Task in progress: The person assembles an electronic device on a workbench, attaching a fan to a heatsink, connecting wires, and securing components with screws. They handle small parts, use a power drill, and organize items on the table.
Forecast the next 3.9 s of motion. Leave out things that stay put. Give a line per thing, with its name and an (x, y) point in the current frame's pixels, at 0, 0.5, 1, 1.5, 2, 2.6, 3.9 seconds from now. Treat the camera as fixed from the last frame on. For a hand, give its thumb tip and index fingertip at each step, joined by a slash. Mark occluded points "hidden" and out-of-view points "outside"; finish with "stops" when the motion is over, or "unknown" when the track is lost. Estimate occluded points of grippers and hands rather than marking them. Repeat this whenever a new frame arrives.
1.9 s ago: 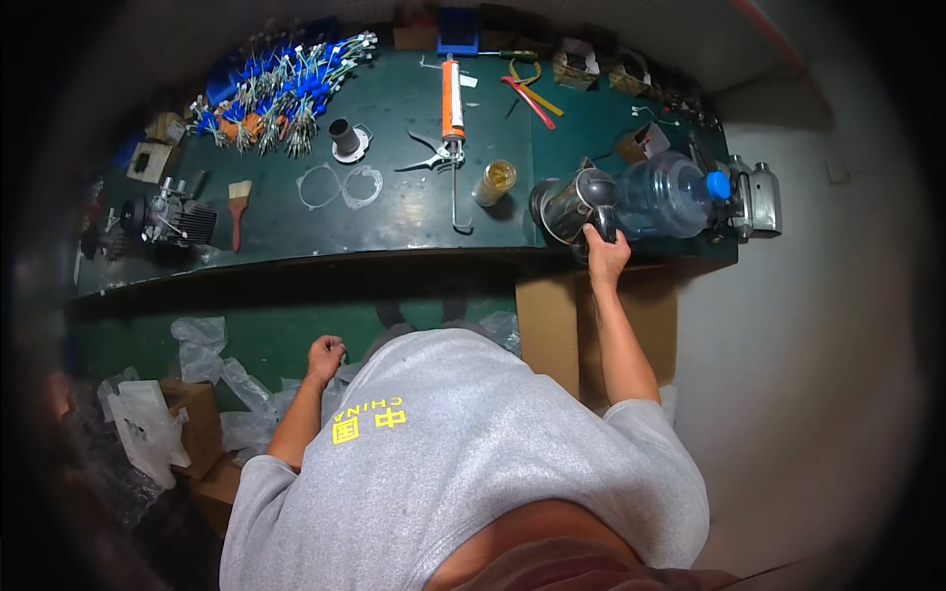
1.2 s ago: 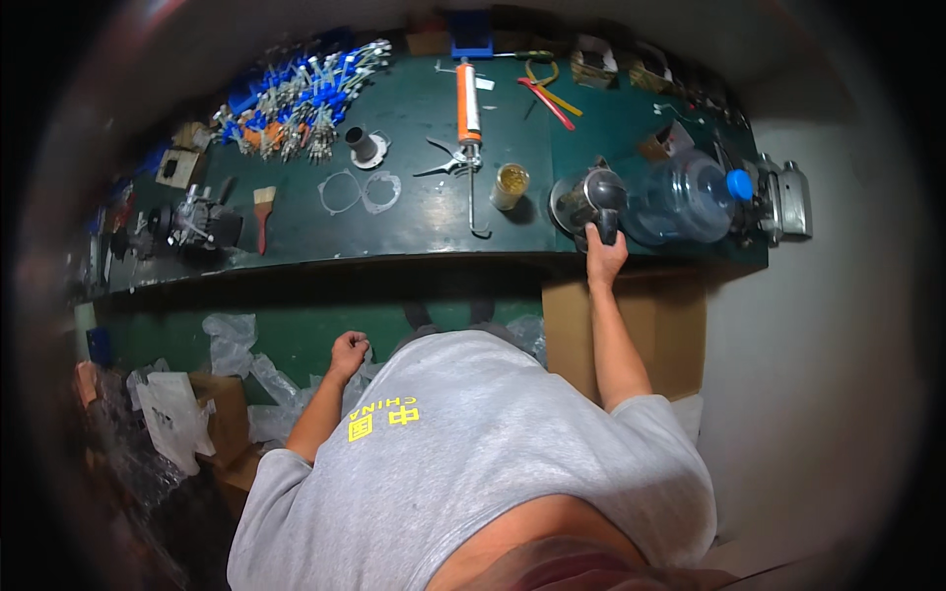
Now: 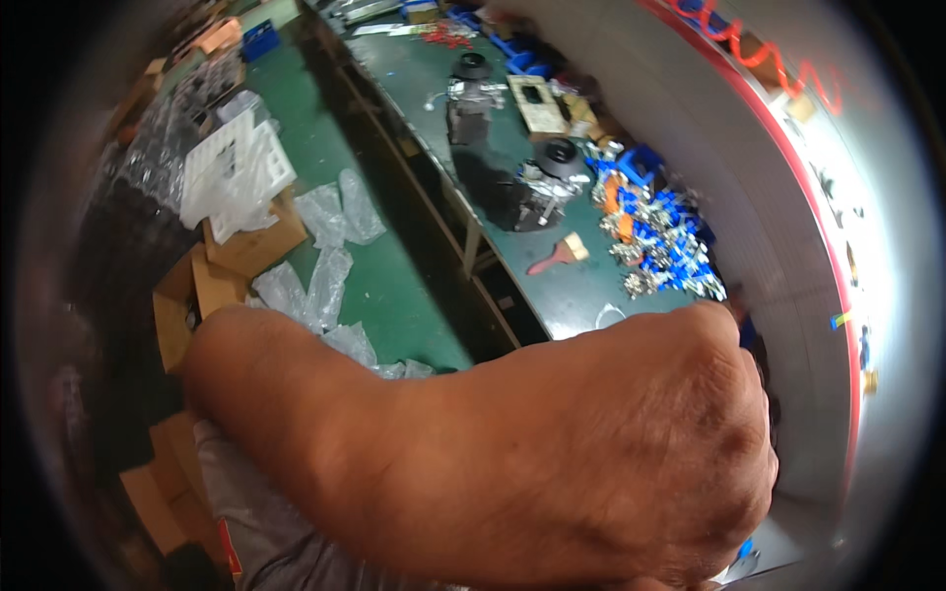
finned heatsink assembly with black fan: (471, 98) (471, 98) (471, 98) (471, 98) (472, 92) (396, 58) (359, 4)
finned heatsink assembly with black fan: (544, 183) (544, 183) (544, 183) (544, 183) (548, 181) (466, 84) (425, 27)
left hand: (676, 475)/(709, 463) (511, 122)/(533, 88) (345, 132)/(356, 123) (472, 68)/(462, 61) (477, 76)/(475, 77) (400, 47)/(406, 49) outside/(360, 1)
right hand: (545, 360)/(548, 360) (446, 252)/(446, 243) (480, 168)/(482, 170) (613, 182)/(633, 187) (578, 176)/(587, 178) (488, 69)/(501, 71) (434, 11)/(444, 13)

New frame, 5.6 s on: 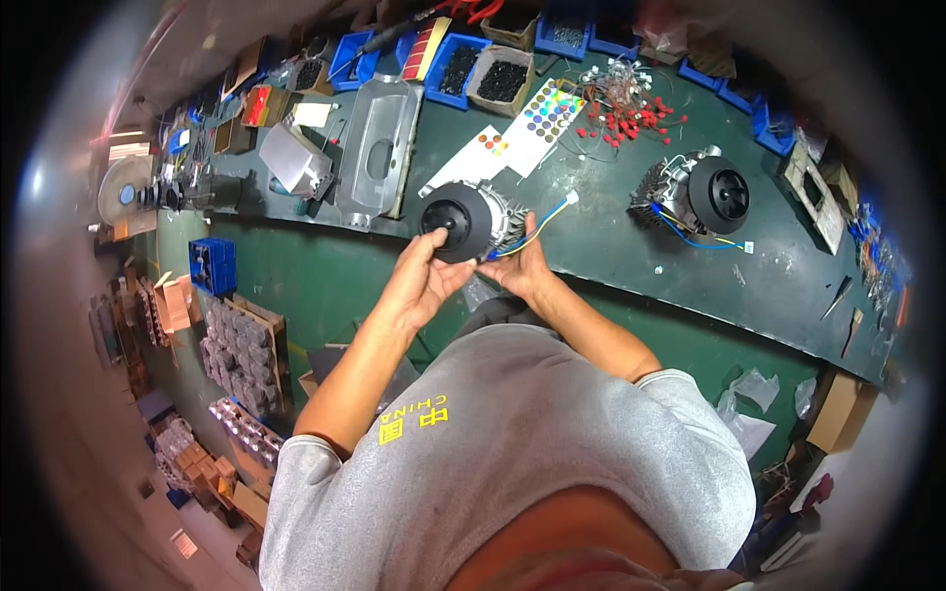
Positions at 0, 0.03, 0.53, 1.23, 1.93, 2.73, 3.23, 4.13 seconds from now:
finned heatsink assembly with black fan: (475, 222) (476, 222) (472, 229) (396, 155) (368, 147) (392, 145) stops
left hand: (442, 226)/(454, 229) (444, 231)/(456, 234) (400, 232)/(422, 231) (363, 192)/(371, 189) (348, 194)/(351, 192) (364, 199)/(368, 197) (362, 197)/(365, 197) (362, 189)/(368, 200)
right hand: (532, 210)/(488, 220) (534, 209)/(489, 212) (516, 209)/(493, 213) (415, 150)/(471, 119) (364, 140)/(418, 90) (415, 185)/(433, 191) (390, 204)/(413, 197) (406, 200)/(423, 211)

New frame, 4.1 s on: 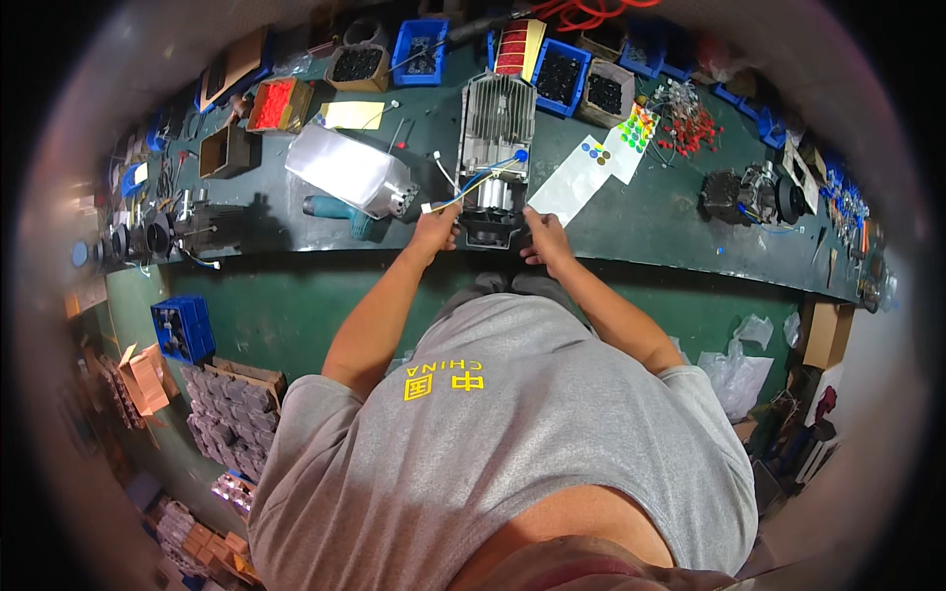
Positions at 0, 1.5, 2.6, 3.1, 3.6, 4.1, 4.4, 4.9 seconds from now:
gray plastic housing shell: (479, 171) (476, 168) (477, 148) stops
small metal clip: hidden hidden hidden hidden (604, 52) (475, 155) hidden hidden
left hand: (459, 202)/(458, 215) (463, 203)/(463, 204) (429, 286)/(429, 286) (431, 297)/(428, 297) (364, 245)/(364, 240) (473, 166)/(474, 162) (427, 193)/(428, 196) (439, 212)/(440, 215)
right hand: (527, 211)/(534, 222) (513, 203)/(508, 218) (600, 42)/(598, 32) (600, 39)/(599, 30) (602, 55)/(607, 48) (480, 155)/(475, 139) (453, 177)/(445, 152) (480, 187)/(468, 170)

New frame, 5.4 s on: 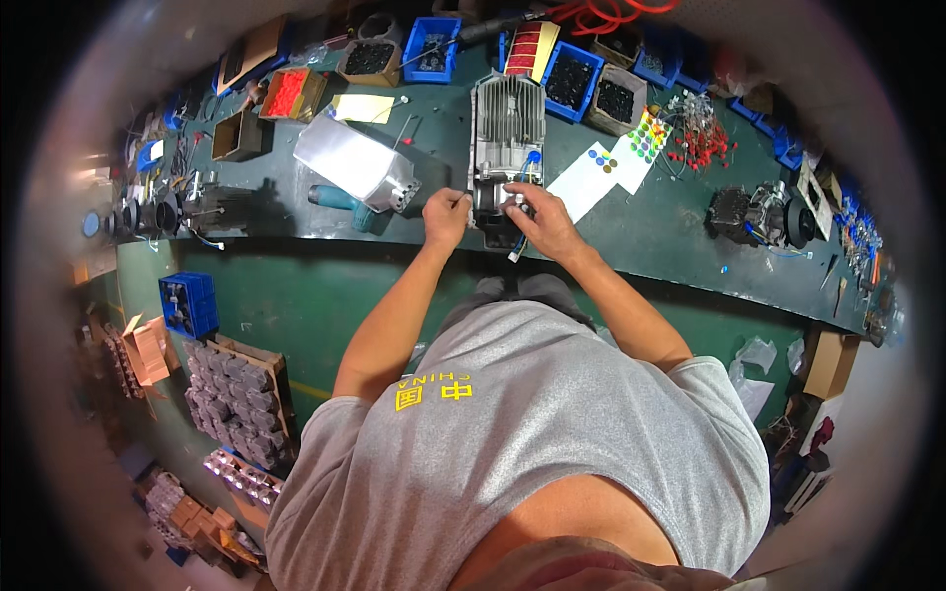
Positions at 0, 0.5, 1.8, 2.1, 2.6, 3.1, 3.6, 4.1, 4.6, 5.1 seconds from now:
small wired part with white connector: (404, 99) (404, 99) (404, 99) (404, 99) (404, 99) (389, 77) (371, 50) (358, 153) (255, 279) hidden
small metal clip: hidden hidden hidden hidden hidden hidden hidden (431, 157) (276, 264) hidden
left hand: (469, 197)/(464, 202) (470, 196)/(461, 202) (453, 202)/(453, 211) (440, 205)/(438, 204) (400, 115)/(399, 104) (404, 109)/(406, 100) (374, 64)/(370, 51) (372, 165)/(370, 161) (274, 274)/(273, 274) (207, 319)/(211, 322)
right hand: (511, 208)/(509, 188) (513, 211)/(506, 191) (568, 196)/(563, 190) (577, 211)/(571, 206) (584, 228)/(580, 222) (560, 241)/(560, 237) (558, 230)/(557, 225) (435, 162)/(431, 139) (279, 259)/(275, 253) (195, 316)/(196, 309)

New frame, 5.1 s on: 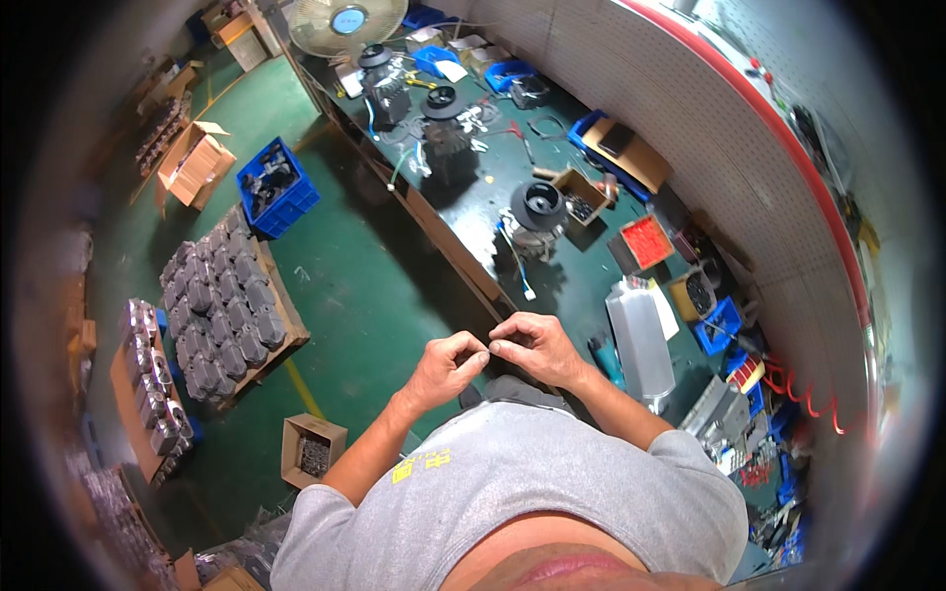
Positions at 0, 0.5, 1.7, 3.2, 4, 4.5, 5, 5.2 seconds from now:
small wired part with white connector: hidden hidden (365, 181) (405, 116) (406, 453) (391, 520) (343, 553) (333, 561)
left hand: (484, 355)/(480, 358) (412, 254)/(408, 259) (358, 170)/(356, 173) (398, 112)/(396, 116) (405, 444)/(404, 438) (390, 520)/(392, 513) (341, 553)/(343, 548) (332, 559)/(334, 555)
right hand: (497, 347)/(496, 338) (419, 244)/(419, 238) (496, 145)/(499, 144) (455, 218)/(446, 233) (365, 483)/(369, 484) (223, 568)/(224, 570) outside outside

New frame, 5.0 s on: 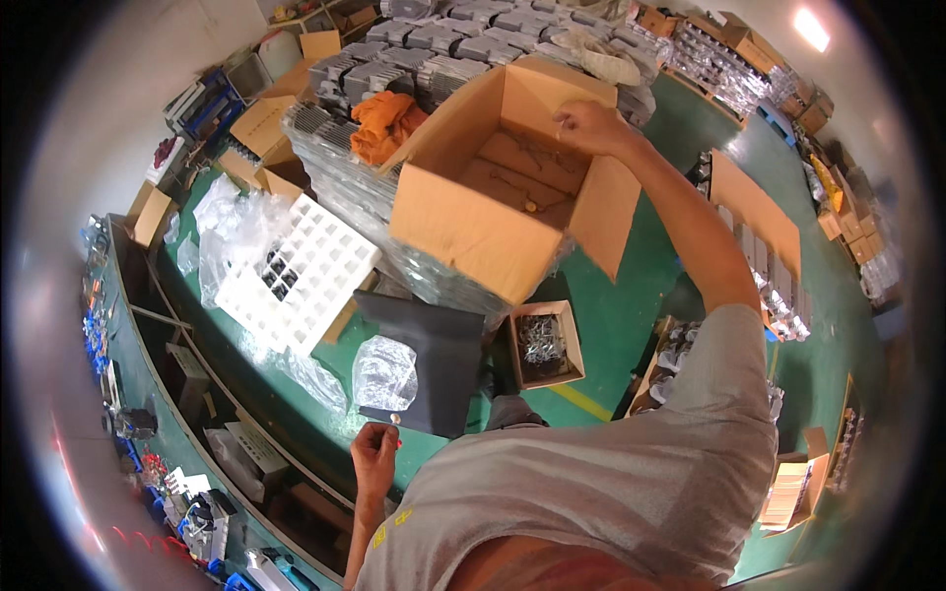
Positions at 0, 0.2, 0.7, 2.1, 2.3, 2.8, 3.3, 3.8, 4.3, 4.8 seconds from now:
small wired part with white connector: (395, 420) (402, 398) (405, 371) (408, 382) (412, 379) (413, 378) (413, 392) (368, 520) (340, 584) (267, 551)
thin dark wire: (526, 149) (526, 149) hidden (510, 143) hidden hidden hidden (424, 6) (253, 501) (215, 528)
left hand: (393, 428)/(395, 434) (401, 406)/(403, 413) (404, 381)/(407, 389) (404, 392)/(408, 400) (411, 388)/(414, 395) (413, 387)/(416, 394) (413, 404)/(416, 410) (374, 524)/(379, 527) (347, 590)/(353, 589) (272, 556)/(277, 556)
right hand: (556, 132)/(554, 119) (533, 151)/(538, 136) (526, 157)/(522, 149) (515, 162)/(502, 157) (564, 193)/(545, 187) (556, 201)/(550, 193) (566, 114)/(555, 111) (427, 11)/outside (270, 483)/(272, 478) (225, 526)/(223, 519)

